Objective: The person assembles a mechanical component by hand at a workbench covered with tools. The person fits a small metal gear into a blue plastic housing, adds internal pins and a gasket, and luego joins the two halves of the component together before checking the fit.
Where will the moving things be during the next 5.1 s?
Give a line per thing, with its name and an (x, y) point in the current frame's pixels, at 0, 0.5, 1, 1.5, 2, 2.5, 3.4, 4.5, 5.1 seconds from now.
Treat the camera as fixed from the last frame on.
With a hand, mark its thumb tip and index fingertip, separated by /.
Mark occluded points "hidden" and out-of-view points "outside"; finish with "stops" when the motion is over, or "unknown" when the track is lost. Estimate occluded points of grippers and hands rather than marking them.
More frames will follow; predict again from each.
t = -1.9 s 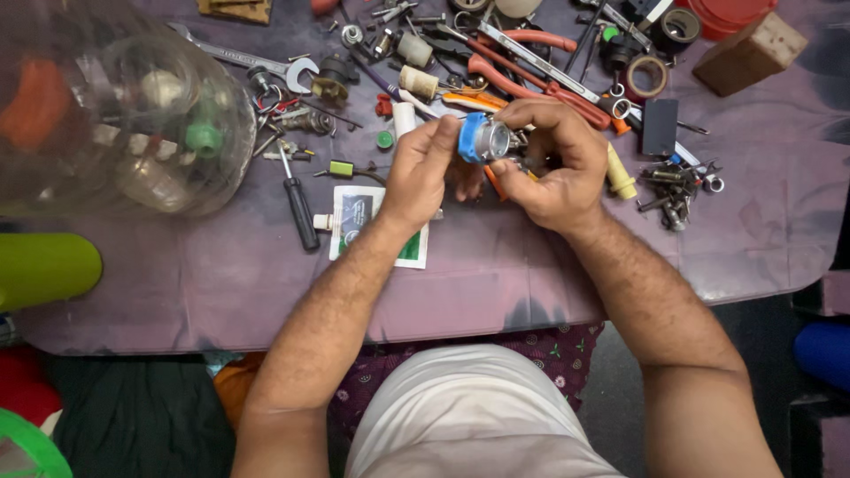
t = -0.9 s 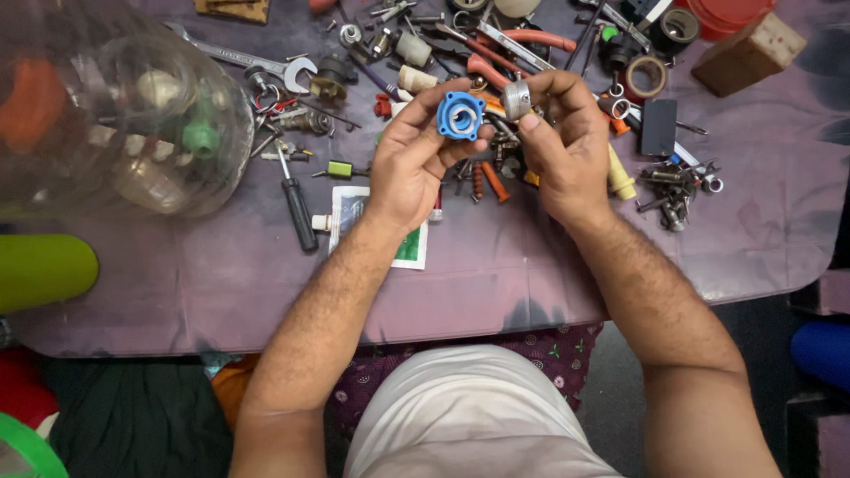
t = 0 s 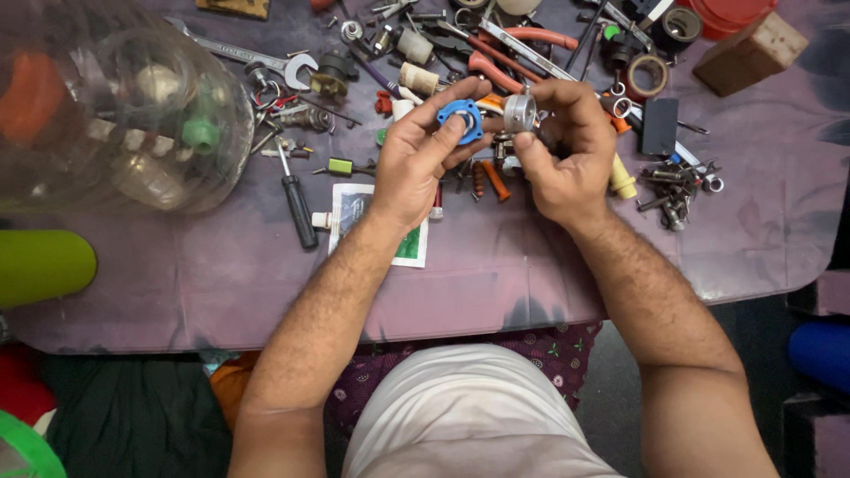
blue plastic housing: (460, 121) (461, 122) (462, 122) (455, 107) (473, 117) (425, 107) (409, 107) (417, 110) (446, 142)
silver metal collar with pins: (519, 113) (513, 120) (502, 118) (527, 89) (508, 105) (528, 98) (468, 164) (479, 212) (479, 212)
thin dark pointed tool: hidden hidden hidden hidden hidden hidden hidden (502, 127) (475, 147)
left hand: (458, 116)/(473, 83) (456, 119)/(472, 82) (442, 122)/(471, 81) (442, 113)/(452, 74) (481, 141)/(467, 92) (375, 100)/(427, 74) (368, 101)/(420, 89) (377, 100)/(431, 91) (412, 122)/(464, 128)
right hand: (517, 127)/(535, 86) (513, 141)/(530, 102) (507, 140)/(519, 98) (539, 106)/(531, 79) (532, 106)/(494, 97) (557, 85)/(515, 90) (477, 172)/(478, 142) (515, 136)/(489, 136) (483, 155)/(485, 142)

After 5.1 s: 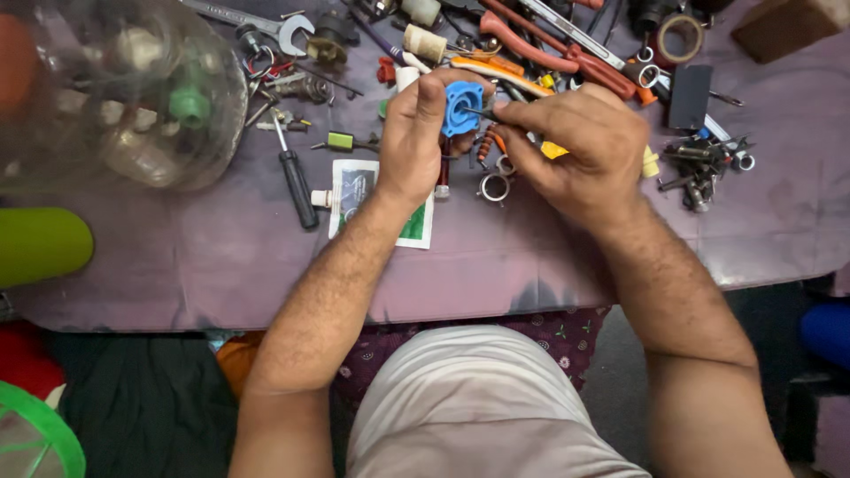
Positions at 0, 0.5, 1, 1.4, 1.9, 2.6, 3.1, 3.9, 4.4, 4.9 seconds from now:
blue plastic housing: (462, 109) (467, 107) (473, 104) (460, 76) (485, 85) (480, 107) stops
thin dark pointed tool: (494, 116) (494, 114) (502, 109) (521, 102) (520, 100) (515, 110) (515, 119) stops
left hand: (424, 86)/(482, 93) (466, 105)/(479, 88) (466, 109)/(482, 75) (420, 93)/(459, 47) (459, 111)/(481, 46) (443, 108)/(495, 78) (446, 113)/(489, 88) stops
right hand: (503, 124)/(506, 110) (508, 125)/(508, 105) (507, 128)/(515, 103) (531, 116)/(541, 98) (522, 109)/(535, 98) (519, 123)/(530, 101) (515, 129)/(525, 110) (517, 119)/(513, 95) (511, 130)/(510, 106) (515, 118)/(512, 100)

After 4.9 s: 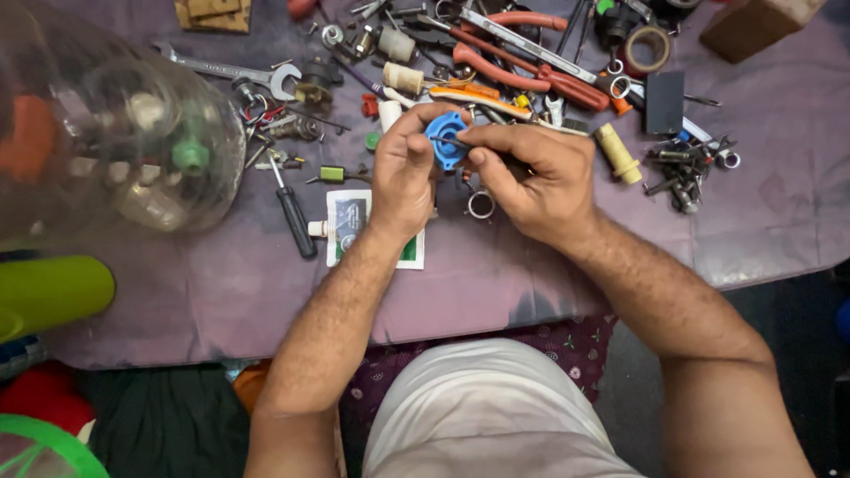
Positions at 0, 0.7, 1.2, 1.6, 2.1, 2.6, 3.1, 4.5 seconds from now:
blue plastic housing: (448, 139) (444, 139) (408, 99) (422, 117) (471, 119) (470, 141) (475, 134) (480, 131)
thin dark pointed tool: (475, 147) (477, 146) (489, 137) (498, 130) (509, 122) (501, 130) (508, 108) (517, 106)
left hand: (415, 146)/(459, 118) (410, 146)/(452, 116) (400, 120)/(393, 66) (405, 102)/(419, 79) (458, 131)/(467, 109) (461, 136)/(460, 122) (458, 135)/(466, 107) (472, 158)/(464, 101)
right hand: (476, 147)/(470, 130) (480, 147)/(473, 127) (565, 76)/(568, 62) (553, 73)/(554, 52) (477, 136)/(494, 120) (478, 138)/(490, 128) (494, 129)/(490, 118) (504, 124)/(499, 115)

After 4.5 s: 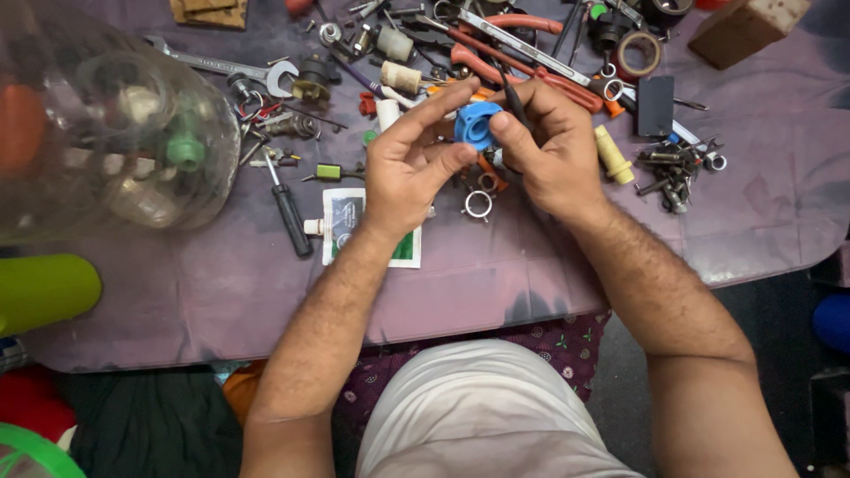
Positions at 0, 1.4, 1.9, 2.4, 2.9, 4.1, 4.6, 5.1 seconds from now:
blue plastic housing: (477, 126) (722, 468) (709, 468) (693, 466) (658, 463) (478, 113) stops
silver metal collar with pins: (478, 204) (478, 204) (478, 204) (478, 204) (475, 203) (510, 135) (499, 121) (498, 118)
thin dark pointed tool: (514, 102) (531, 105) (510, 120) (508, 145) hidden hidden hidden hidden
left hand: (469, 153)/(462, 97) outside outside outside outside (447, 127)/(472, 80) (473, 141)/(481, 86) (462, 117)/(483, 80)
right hand: (501, 120)/(495, 111) (508, 103)/(514, 93) (496, 126)/(502, 109) (491, 151)/(489, 134) (498, 204)/(472, 182) (511, 159)/(532, 117) (501, 147)/(524, 92) (497, 139)/(520, 94)

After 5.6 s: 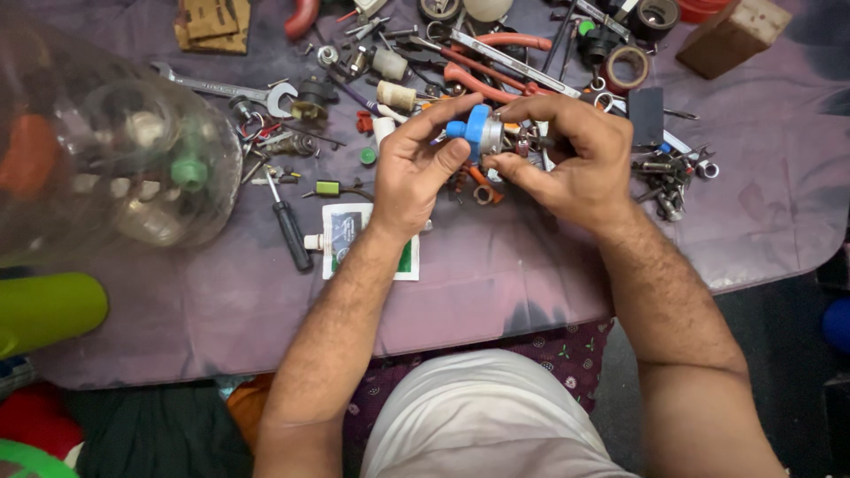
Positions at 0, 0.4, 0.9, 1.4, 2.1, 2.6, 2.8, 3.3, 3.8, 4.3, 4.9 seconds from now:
blue plastic housing: (473, 131) (474, 130) (473, 136) (467, 150) (471, 133) (482, 123) (478, 126) (482, 124) (479, 127) (480, 126) (473, 133)
silver metal collar with pins: (491, 135) (496, 130) (493, 139) (483, 154) (492, 131) (501, 122) (496, 125) (499, 121) (496, 125) (496, 125) (490, 131)
left hand: (466, 143)/(473, 101) (473, 150)/(474, 102) (465, 141)/(473, 105) (453, 133)/(467, 134) (471, 142)/(469, 92) (453, 148)/(471, 123) (444, 130)/(462, 89) (430, 143)/(462, 159) (425, 149)/(448, 177) (445, 149)/(457, 154) (440, 123)/(453, 97)
right hand: (497, 157)/(513, 111) (498, 151)/(516, 108) (495, 159)/(515, 119) (489, 168)/(500, 134) (493, 151)/(512, 110) (498, 145)/(517, 104) (495, 145)/(514, 103) (497, 143)/(516, 105) (492, 148)/(510, 107) (493, 147)/(512, 106) (487, 154)/(502, 111)

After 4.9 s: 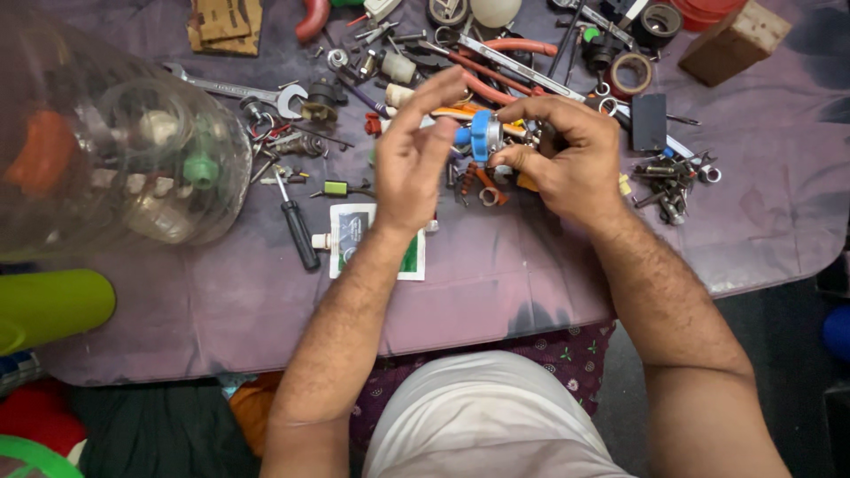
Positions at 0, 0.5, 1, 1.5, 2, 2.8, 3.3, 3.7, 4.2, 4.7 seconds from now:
blue plastic housing: (478, 135) (480, 135) (477, 128) (475, 130) (472, 135) (455, 119) (451, 121) (449, 123) (471, 135) (483, 147)
silver metal collar with pins: (494, 134) (495, 133) (494, 131) (491, 134) (490, 136) (460, 117) (455, 119) (453, 120) (479, 137) (493, 155)
small metal ring: (489, 197) (489, 197) (489, 197) (489, 197) (489, 197) (489, 197) (486, 197) (482, 195) (505, 153) (497, 158)
left hand: (446, 125)/(459, 101) (470, 132)/(475, 91) (474, 150)/(474, 97) (460, 130)/(487, 101) (471, 145)/(479, 106) (448, 129)/(453, 84) (441, 131)/(450, 81) (437, 133)/(447, 78) (460, 144)/(468, 93) (479, 165)/(490, 108)
right hand: (491, 156)/(506, 114) (490, 156)/(510, 111) (492, 152)/(513, 111) (484, 157)/(509, 119) (486, 160)/(508, 117) (498, 153)/(507, 122) (489, 219)/(487, 186) (490, 214)/(486, 186) (500, 173)/(515, 137) (495, 178)/(510, 134)

